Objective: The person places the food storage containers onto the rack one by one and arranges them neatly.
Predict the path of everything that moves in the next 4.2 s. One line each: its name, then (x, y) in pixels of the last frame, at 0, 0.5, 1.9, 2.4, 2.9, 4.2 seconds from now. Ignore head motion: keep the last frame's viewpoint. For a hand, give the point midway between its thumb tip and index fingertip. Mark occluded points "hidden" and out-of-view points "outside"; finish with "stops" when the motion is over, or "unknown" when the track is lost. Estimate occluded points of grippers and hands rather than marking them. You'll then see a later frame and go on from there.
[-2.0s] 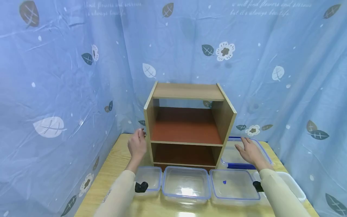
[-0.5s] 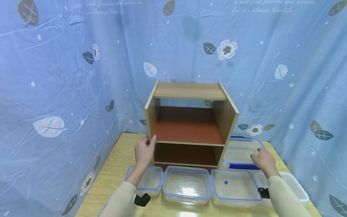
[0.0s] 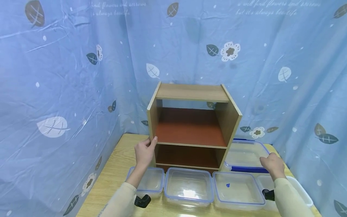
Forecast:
large clear container with dark blue clips: (248, 156) hidden (252, 156) (252, 154) (253, 154) (263, 146)

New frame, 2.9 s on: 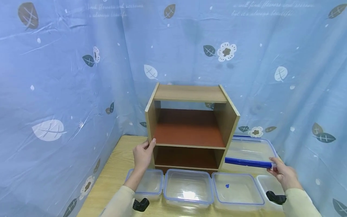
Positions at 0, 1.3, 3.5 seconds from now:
large clear container with dark blue clips: (249, 153) (259, 144) hidden
right hand: (275, 161) (286, 153) unknown

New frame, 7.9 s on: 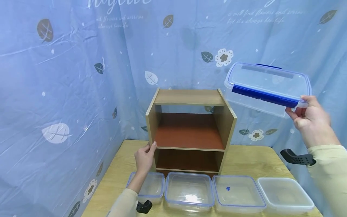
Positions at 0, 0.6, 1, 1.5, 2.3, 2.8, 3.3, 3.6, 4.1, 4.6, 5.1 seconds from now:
large clear container with dark blue clips: hidden (257, 88) (248, 87) (238, 86) (221, 84) (210, 86) (204, 87) (201, 89) (198, 89) (196, 87) (195, 87)

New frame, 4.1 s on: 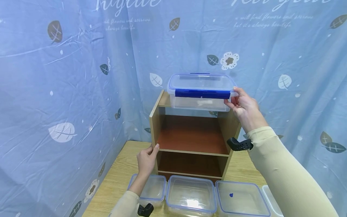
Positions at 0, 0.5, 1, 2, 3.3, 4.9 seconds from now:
right hand: (236, 88) (232, 85) (231, 83) (231, 84) (247, 96) (263, 120)

